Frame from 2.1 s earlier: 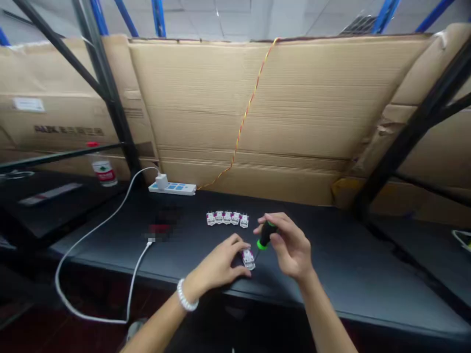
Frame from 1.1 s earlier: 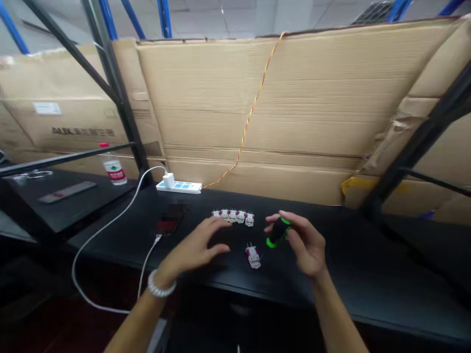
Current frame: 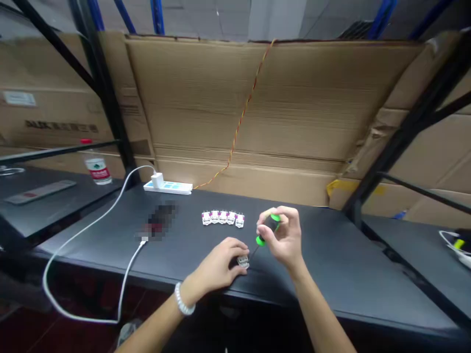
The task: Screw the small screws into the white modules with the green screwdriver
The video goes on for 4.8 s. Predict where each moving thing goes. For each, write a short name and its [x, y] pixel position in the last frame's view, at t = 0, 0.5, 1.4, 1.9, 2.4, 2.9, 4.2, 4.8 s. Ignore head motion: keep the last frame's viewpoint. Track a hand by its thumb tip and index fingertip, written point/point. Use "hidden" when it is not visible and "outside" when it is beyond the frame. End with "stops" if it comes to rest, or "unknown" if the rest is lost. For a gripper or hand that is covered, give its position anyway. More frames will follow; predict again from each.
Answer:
left hand: [248, 271]/[254, 257] [247, 272]/[253, 258] [247, 271]/[252, 259] [248, 271]/[252, 259] [248, 271]/[253, 259] [237, 262]/[253, 257] stops
right hand: [260, 226]/[269, 213] [265, 225]/[264, 207] [269, 230]/[268, 212] [272, 226]/[270, 214] [282, 219]/[270, 207] [285, 221]/[277, 209] [269, 227]/[278, 208] [278, 224]/[274, 208]

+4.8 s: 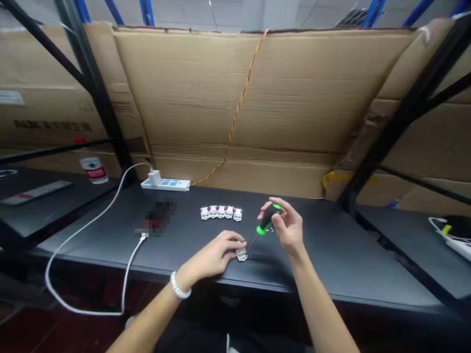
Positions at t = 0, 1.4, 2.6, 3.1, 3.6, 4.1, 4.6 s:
right hand: [274, 215]/[269, 200] [276, 214]/[270, 203] [267, 220]/[274, 208] [277, 217]/[269, 204] [281, 219]/[270, 209] [277, 220]/[271, 208] [259, 223]/[262, 208]

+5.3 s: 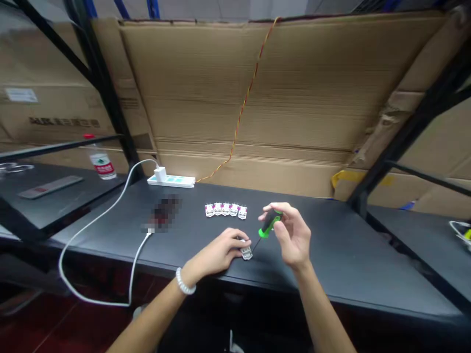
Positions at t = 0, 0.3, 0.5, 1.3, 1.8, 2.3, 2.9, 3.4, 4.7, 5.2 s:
green and black screwdriver: [266, 227] [265, 228] [265, 226] [264, 222] [320, 221] [316, 220] [331, 223] [331, 223] [333, 225] [330, 224]
white and pink module: [247, 252] [246, 252] [246, 252] [246, 252] [255, 238] [251, 211] [249, 207] stops
white and pink module: hidden hidden hidden [282, 220] [282, 220] [282, 220] [282, 219] [269, 213] [239, 243] [239, 243]
left hand: [245, 253]/[256, 248] [244, 252]/[256, 248] [244, 253]/[257, 249] [244, 253]/[256, 249] [250, 242]/[262, 233] [246, 217]/[256, 209] [281, 218]/[283, 215] [274, 215]/[274, 208] [281, 224]/[280, 219] [277, 228]/[277, 225]
right hand: [274, 220]/[270, 206] [271, 225]/[269, 212] [269, 222]/[267, 208] [264, 217]/[266, 202] [335, 213]/[341, 201] [330, 214]/[334, 202] [353, 214]/[355, 205] [352, 215]/[353, 204] [355, 215]/[355, 205] [348, 215]/[349, 205]

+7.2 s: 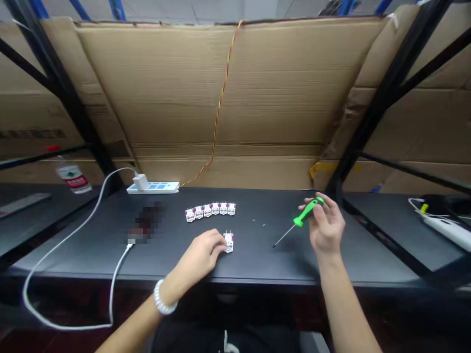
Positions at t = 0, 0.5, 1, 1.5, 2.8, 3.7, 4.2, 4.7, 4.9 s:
left hand: [224, 244]/[227, 251] [225, 247]/[228, 253] [224, 247]/[229, 252] [224, 247]/[229, 251] [227, 249]/[230, 252] [225, 248]/[227, 253] [223, 240]/[225, 244] [255, 220]/[258, 219] [256, 220]/[254, 217]

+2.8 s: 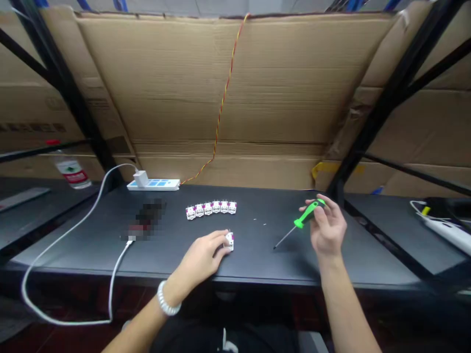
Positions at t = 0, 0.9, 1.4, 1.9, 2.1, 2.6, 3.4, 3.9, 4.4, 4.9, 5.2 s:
left hand: [228, 247]/[230, 250] [226, 246]/[228, 252] [224, 239]/[226, 243] [256, 219]/[259, 219] [256, 219]/[255, 216] [249, 223]/[252, 223] [223, 228]/[224, 235] [225, 240]/[228, 249] stops

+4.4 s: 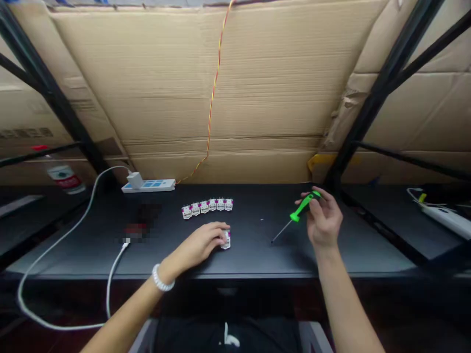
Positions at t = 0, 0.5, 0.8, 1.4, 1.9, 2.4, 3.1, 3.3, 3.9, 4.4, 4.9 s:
green and black screwdriver: [299, 211] [298, 211] [299, 211] [299, 212] [299, 211] [298, 212] [298, 211] [298, 211] [251, 205] [235, 204] [234, 206]
left hand: [223, 239]/[226, 247] [223, 240]/[226, 248] [222, 240]/[225, 248] [220, 240]/[227, 248] [219, 239]/[225, 247] [220, 239]/[224, 248] [220, 241]/[226, 249] [222, 243]/[228, 246] [225, 248]/[227, 229] stops
right hand: [310, 199]/[313, 189] [310, 199]/[313, 189] [310, 199]/[313, 189] [310, 199]/[313, 189] [309, 199]/[313, 189] [309, 199]/[312, 189] [309, 199]/[312, 189] [309, 199]/[312, 190] [263, 192]/[262, 182] [240, 194]/[241, 184] [241, 196]/[241, 185]

